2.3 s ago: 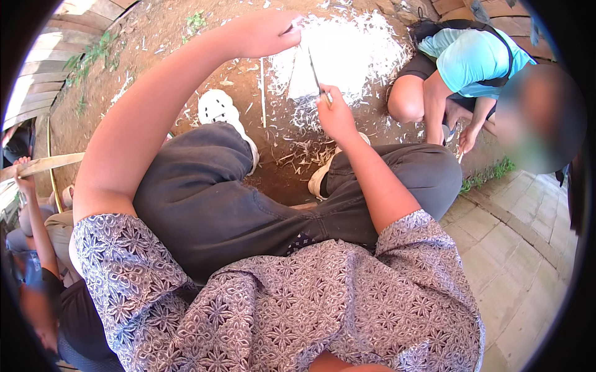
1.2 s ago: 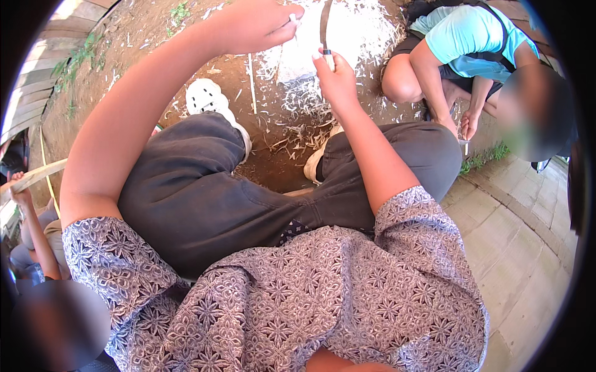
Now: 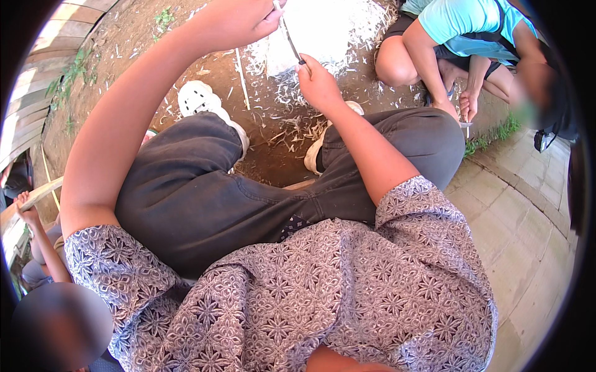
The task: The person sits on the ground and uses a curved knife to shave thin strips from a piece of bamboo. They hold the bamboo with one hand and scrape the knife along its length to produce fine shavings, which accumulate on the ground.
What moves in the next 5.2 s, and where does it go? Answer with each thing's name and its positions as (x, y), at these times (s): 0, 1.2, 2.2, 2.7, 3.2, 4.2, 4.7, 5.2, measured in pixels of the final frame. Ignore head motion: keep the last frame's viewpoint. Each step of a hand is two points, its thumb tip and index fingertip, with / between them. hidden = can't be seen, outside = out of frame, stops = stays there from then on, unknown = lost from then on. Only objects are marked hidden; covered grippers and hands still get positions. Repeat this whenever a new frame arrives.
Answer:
curved knife: (296, 52) (293, 52) (291, 42) (291, 41) (295, 46) (293, 47) (287, 63) (290, 55)
thin bamboo stick: (278, 9) (274, 18) (272, 13) (275, 13) (270, 5) (267, 5) (255, 33) (252, 32)
left hand: (274, 14)/(270, 8) (265, 10)/(244, 16) (266, 7)/(244, 15) (269, 6)/(245, 16) (266, 11)/(259, 10) (266, 14)/(262, 11) (268, 31)/(253, 32) (267, 30)/(258, 35)
right hand: (299, 68)/(300, 58) (292, 62)/(294, 50) (292, 58)/(294, 46) (289, 58)/(292, 46) (296, 64)/(297, 52) (294, 63)/(295, 51) (283, 79)/(284, 64) (294, 75)/(296, 57)

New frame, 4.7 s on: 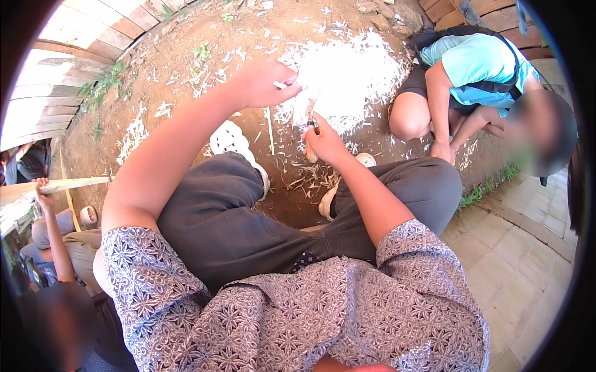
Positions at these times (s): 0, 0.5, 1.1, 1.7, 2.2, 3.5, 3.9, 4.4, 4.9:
curved knife: (311, 115) (314, 108) (315, 106) (308, 101) (312, 108) (313, 107) (314, 109) (324, 102) (312, 111)
thin bamboo stick: (287, 87) (284, 86) (280, 87) (282, 90) (277, 91) (280, 85) (282, 82) (267, 73) (269, 83)
left hand: (298, 87)/(285, 86) (297, 86)/(289, 89) (293, 88)/(284, 91) (293, 92)/(289, 89) (287, 89)/(284, 88) (291, 84)/(278, 88) (293, 83)/(280, 85) (285, 72)/(273, 85) (286, 82)/(271, 93)
right hand: (307, 130)/(308, 116) (316, 127)/(318, 110) (317, 124)/(317, 110) (311, 118)/(309, 109) (311, 123)/(309, 114) (310, 121)/(312, 116) (311, 122)/(310, 120) (321, 117)/(323, 113) (311, 125)/(311, 120)

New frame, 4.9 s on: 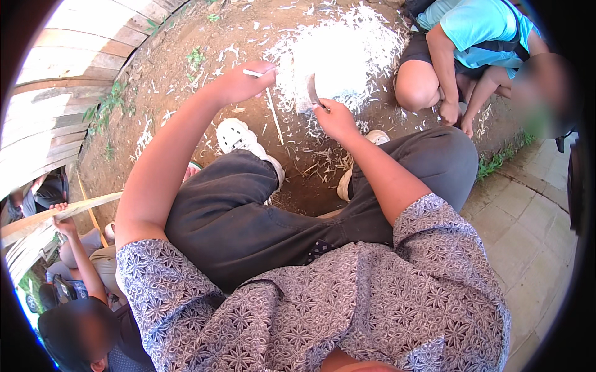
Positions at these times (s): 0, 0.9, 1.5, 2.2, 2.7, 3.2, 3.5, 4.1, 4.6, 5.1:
curved knife: (314, 95) (299, 85) (321, 99) (321, 95) (314, 75) (316, 92) (322, 84) (315, 94) (317, 92) (316, 87)
thin bamboo stick: (261, 75) (265, 74) (272, 72) (266, 66) (267, 66) (264, 68) (263, 67) (270, 64) stops
left hand: (278, 71)/(265, 84) (279, 71)/(269, 82) (281, 65)/(273, 77) (279, 59)/(266, 79) (279, 59)/(266, 80) (279, 61)/(266, 81) (280, 60)/(265, 80) (285, 59)/(270, 75) (285, 60)/(271, 75) (286, 53)/(281, 67)
right hand: (314, 109)/(314, 104) (305, 101)/(304, 102) (321, 111)/(327, 105) (322, 105)/(329, 97) (314, 97)/(311, 96) (317, 107)/(321, 99) (318, 97)/(322, 92) (315, 105)/(312, 110) (317, 104)/(316, 108) (315, 97)/(312, 103)

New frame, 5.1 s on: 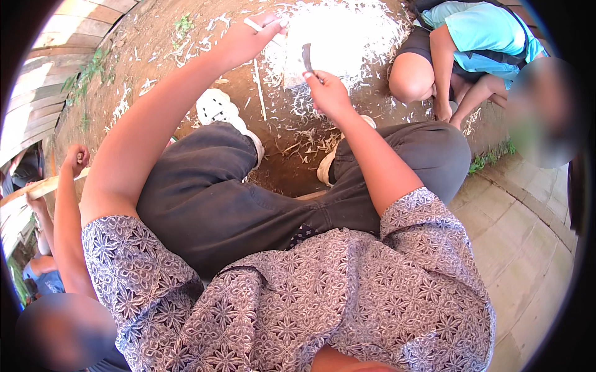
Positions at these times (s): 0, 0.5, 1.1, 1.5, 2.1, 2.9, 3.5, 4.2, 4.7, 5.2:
curved knife: (308, 63) (305, 68) (311, 69) (306, 68) (307, 69) (313, 69) (310, 74) stops
thin bamboo stick: (264, 31) (268, 37) (265, 37) (265, 37) (262, 38) (288, 29) (252, 42) (256, 62) (251, 56) (254, 56)
left hand: (284, 24)/(275, 38) (286, 34)/(280, 50) (281, 26)/(283, 48) (280, 27)/(281, 47) (277, 34)/(278, 38) (296, 32)/(294, 29) (266, 36)/(262, 54) (269, 62)/(264, 70) (269, 54)/(264, 67) (272, 54)/(262, 66)
right hand: (307, 74)/(302, 80) (304, 79)/(302, 84) (309, 83)/(308, 89) (304, 82)/(303, 88) (305, 83)/(306, 88) (310, 81)/(308, 85) (306, 89)/(309, 88) (303, 87)/(302, 96) stops

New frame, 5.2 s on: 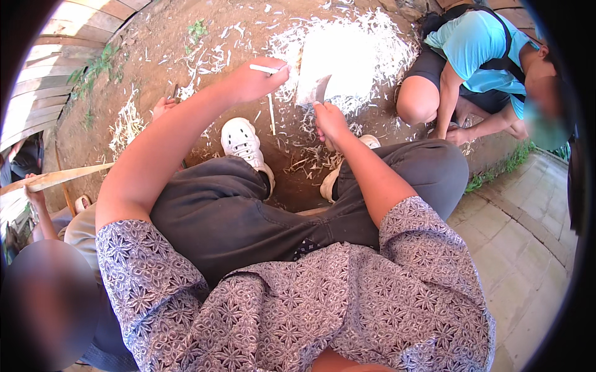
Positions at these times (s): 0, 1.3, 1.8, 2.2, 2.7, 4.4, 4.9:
curved knife: (320, 95) (325, 89) (326, 84) (313, 78) (323, 80) (232, 34) (237, 55)
thin bamboo stick: (271, 71) (271, 79) (272, 78) (271, 78) (270, 76) (333, 110) (326, 112)
left hand: (289, 71)/(278, 81) (289, 78)/(282, 85) (289, 79)/(280, 85) (287, 77)/(279, 83) (288, 74)/(280, 79) (218, 52)/(225, 36) (228, 65)/(227, 54)
right hand: (316, 103)/(315, 117) (320, 101)/(323, 110) (320, 95)/(318, 103) (309, 94)/(308, 101) (309, 92)/(309, 93) (338, 76)/(317, 85) (326, 78)/(307, 89)

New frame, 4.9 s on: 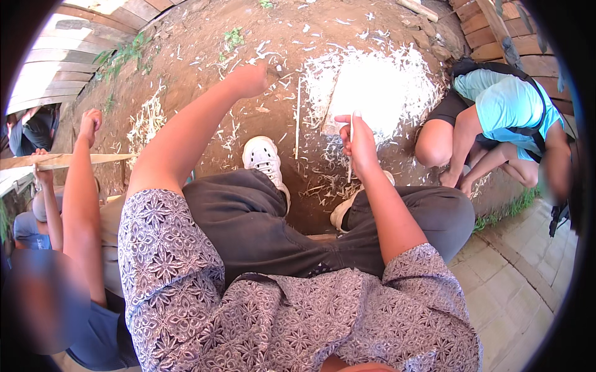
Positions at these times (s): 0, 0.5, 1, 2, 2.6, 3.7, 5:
curved knife: (271, 72) (267, 89) (258, 50) (224, 75) (202, 81) (184, 91) (136, 65)
thin bamboo stick: (351, 146) (349, 148) (347, 147) (338, 143) (334, 144) stops
left hand: (261, 80)/(261, 69) (261, 94)/(261, 83) (238, 67)/(261, 54) (203, 87)/(223, 73) (184, 89)/(196, 79) (174, 94)/(174, 90) (155, 71)/(148, 63)
right hand: (356, 113)/(337, 120) (352, 115)/(334, 122) (350, 113)/(332, 123) (337, 115)/(321, 121) (333, 111)/(316, 122) (333, 115)/(317, 125) (332, 120)/(318, 132)

